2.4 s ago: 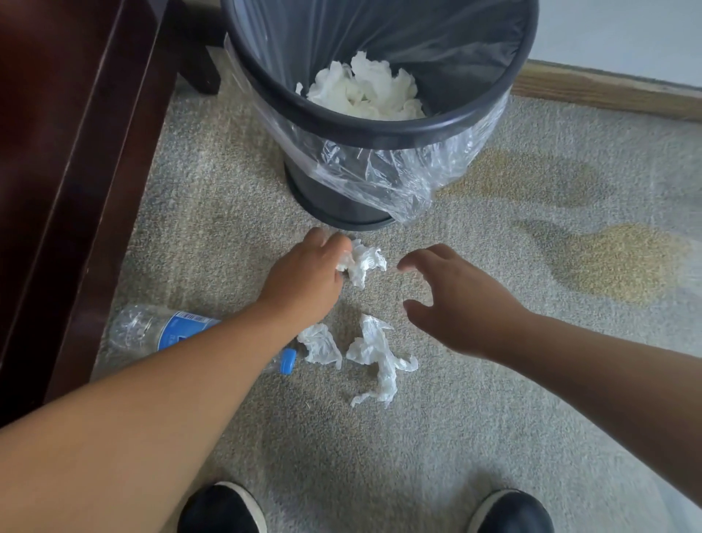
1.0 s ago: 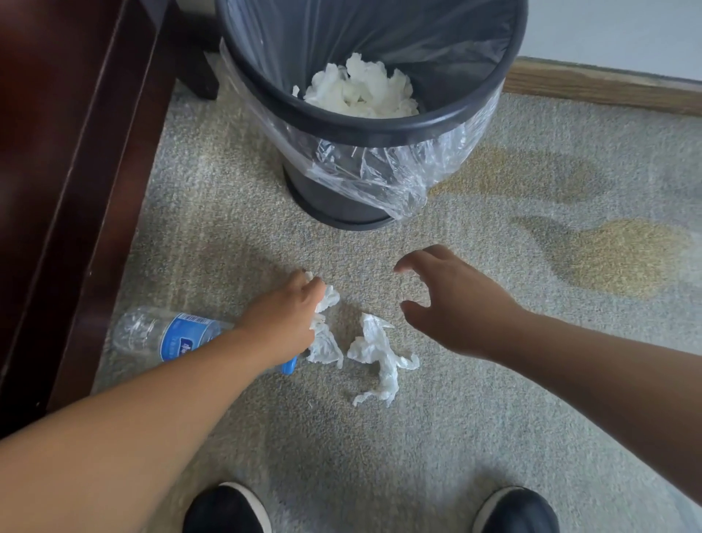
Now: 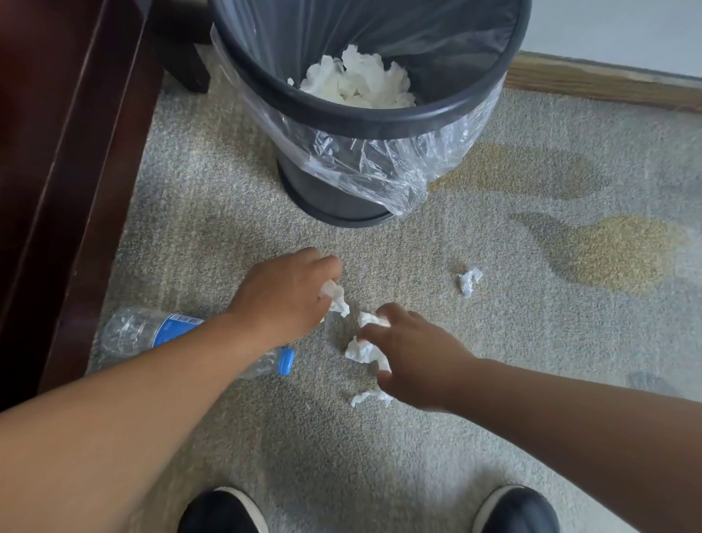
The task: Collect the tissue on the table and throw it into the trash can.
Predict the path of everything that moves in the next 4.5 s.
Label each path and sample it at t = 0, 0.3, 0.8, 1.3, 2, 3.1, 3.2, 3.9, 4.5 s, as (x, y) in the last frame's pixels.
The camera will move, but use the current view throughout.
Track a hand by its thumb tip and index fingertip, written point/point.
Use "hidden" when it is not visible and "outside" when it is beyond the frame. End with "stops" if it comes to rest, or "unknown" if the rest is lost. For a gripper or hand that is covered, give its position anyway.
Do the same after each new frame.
crumpled white tissue: (335, 297) (334, 296) (337, 287) (341, 290) (349, 297) (364, 297) (364, 297) (346, 227) outside
long twisted white tissue: (369, 352) (368, 346) (385, 335) (388, 377) (391, 390) (451, 304) (449, 304) (552, 210) outside
left hand: (325, 286)/(330, 279) (322, 288)/(325, 283) (329, 286)/(332, 273) (331, 287)/(335, 277) (337, 293)/(338, 289) (345, 302)/(351, 291) (347, 303)/(351, 291) (359, 222)/(375, 195) outside
right hand: (371, 365)/(355, 326) (377, 391)/(364, 354) (379, 337)/(383, 322) (399, 356)/(377, 342) (408, 363)/(389, 361) (460, 294)/(443, 289) (461, 292)/(446, 291) (469, 255)/(426, 230) outside

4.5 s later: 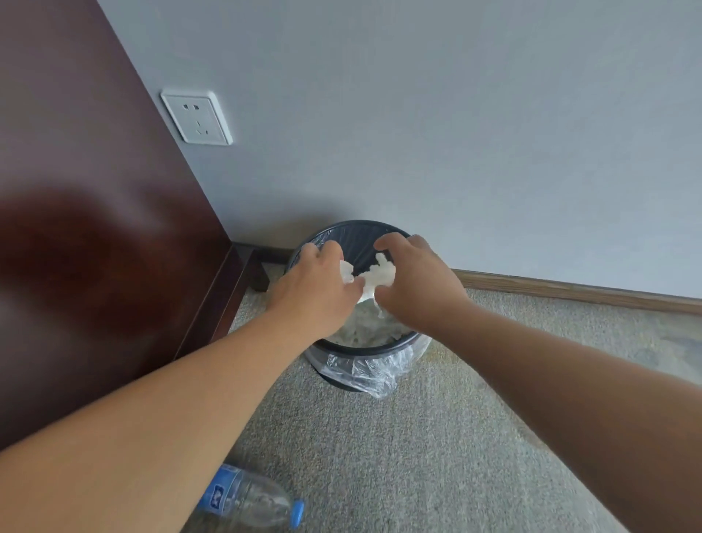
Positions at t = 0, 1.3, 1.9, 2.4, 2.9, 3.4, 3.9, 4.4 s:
clear plastic bottle with light blue cap: (233, 495) (232, 493) (262, 477) (286, 409) (320, 259) (357, 244) (385, 322) (385, 322)
left hand: (361, 272)/(338, 257) (255, 519)/(260, 455) (270, 497)/(273, 445) (305, 448)/(289, 378) (344, 289)/(313, 230) (378, 265)/(347, 227) (376, 283)/(354, 225) (380, 282)/(369, 231)
right hand: (381, 284)/(375, 241) (344, 451)/(336, 437) (337, 450)/(329, 436) (354, 411)/(344, 400) (393, 304)/(382, 291) (411, 260)/(406, 247) (404, 270)/(400, 252) (408, 262)/(402, 235)

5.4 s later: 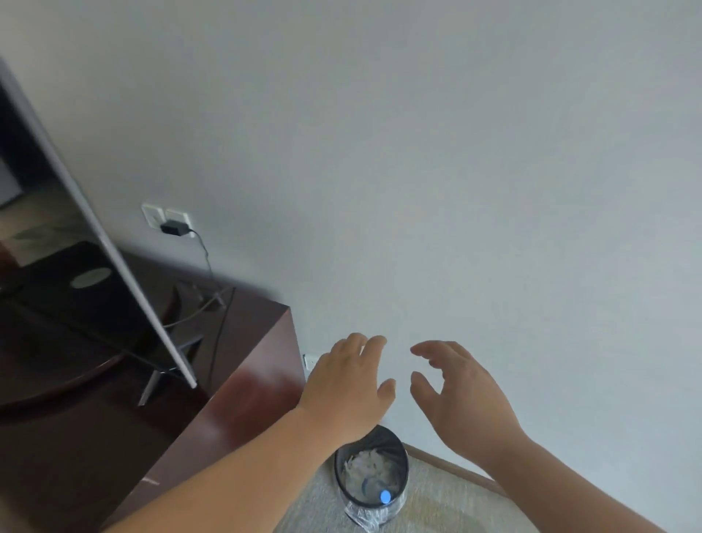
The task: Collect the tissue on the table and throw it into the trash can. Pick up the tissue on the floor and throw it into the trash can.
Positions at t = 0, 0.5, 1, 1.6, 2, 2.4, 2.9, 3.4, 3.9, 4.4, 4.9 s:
left hand: (393, 370)/(384, 329) (351, 361)/(338, 318) (166, 416)/(160, 352) outside unknown
right hand: (412, 370)/(408, 344) (373, 358)/(368, 328) (190, 410)/(192, 370) outside unknown

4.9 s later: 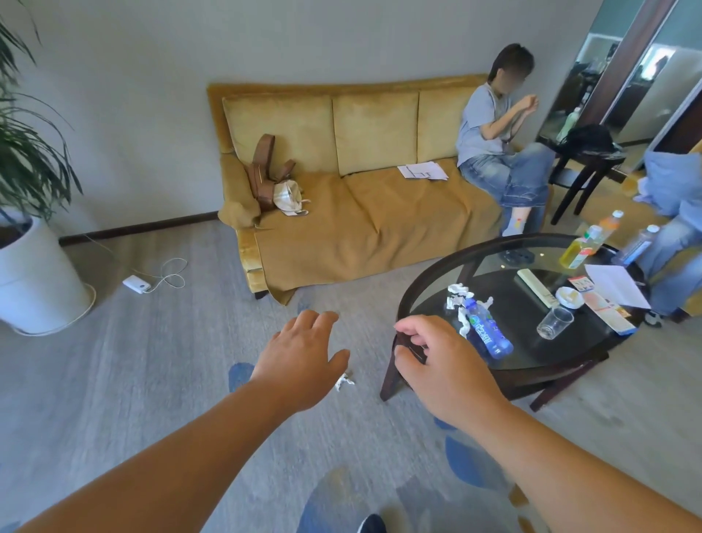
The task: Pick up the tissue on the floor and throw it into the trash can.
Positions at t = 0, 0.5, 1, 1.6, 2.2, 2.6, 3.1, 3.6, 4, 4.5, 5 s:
left hand: (350, 341)/(339, 304) (370, 274)/(359, 253) (344, 251)/(338, 235) (338, 246)/(335, 235) (357, 238)/(355, 230) (345, 234)/(348, 229) (323, 252)/(330, 248) (331, 269)/(337, 266) (331, 273)/(339, 269) (321, 285)/(331, 283) (325, 312)/(332, 309)
right hand: (399, 346)/(392, 325) (404, 273)/(397, 261) (367, 243)/(365, 235) (357, 238)/(357, 233) (371, 232)/(371, 230) (354, 227)/(358, 227) (338, 251)/(345, 252) (342, 274)/(347, 275) (343, 280)/(348, 281) (329, 297)/(334, 299) (333, 330)/(339, 331)

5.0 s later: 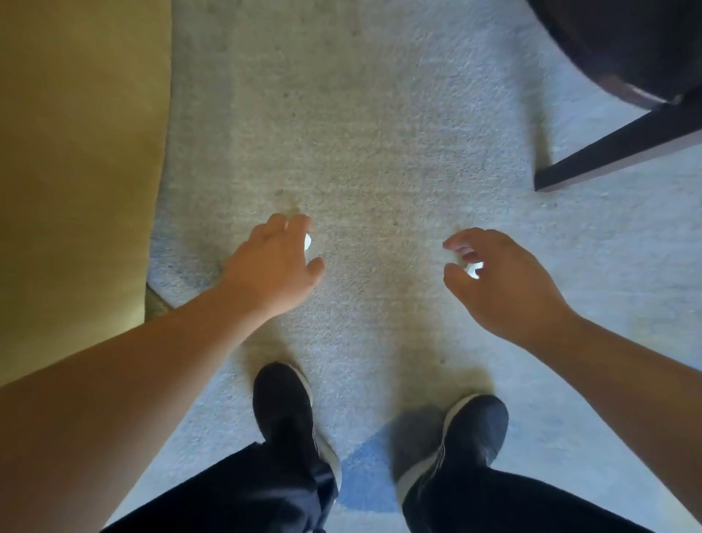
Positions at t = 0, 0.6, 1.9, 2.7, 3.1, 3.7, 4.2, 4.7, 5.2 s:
left hand: (322, 254)/(310, 219) (308, 251)/(307, 235) (406, 223)/(405, 234) unknown
right hand: (444, 264)/(441, 242) (413, 245)/(412, 228) (478, 259)/(460, 242) unknown

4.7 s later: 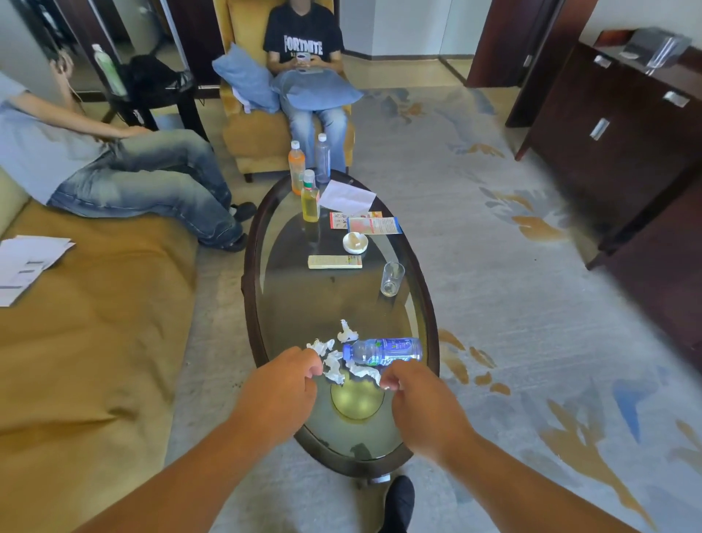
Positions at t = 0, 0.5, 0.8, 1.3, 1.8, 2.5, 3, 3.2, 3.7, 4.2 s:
left hand: (300, 373)/(320, 370) (343, 328)/(349, 325) (343, 341)/(343, 323) (335, 371)/(333, 351) (337, 379)/(335, 362) (330, 370)/(330, 365) (317, 359)/(316, 351) (312, 360)/(315, 340) (313, 359)/(320, 348) (328, 354)/(318, 356)
right hand: (406, 391)/(378, 381) (423, 334)/(407, 332) (396, 344)/(388, 332) (381, 353)/(369, 351) (376, 357)/(365, 357) (375, 363)/(364, 362) (368, 362)/(360, 363) (368, 366)/(360, 366) (373, 368)/(364, 368) (378, 367)/(370, 365)

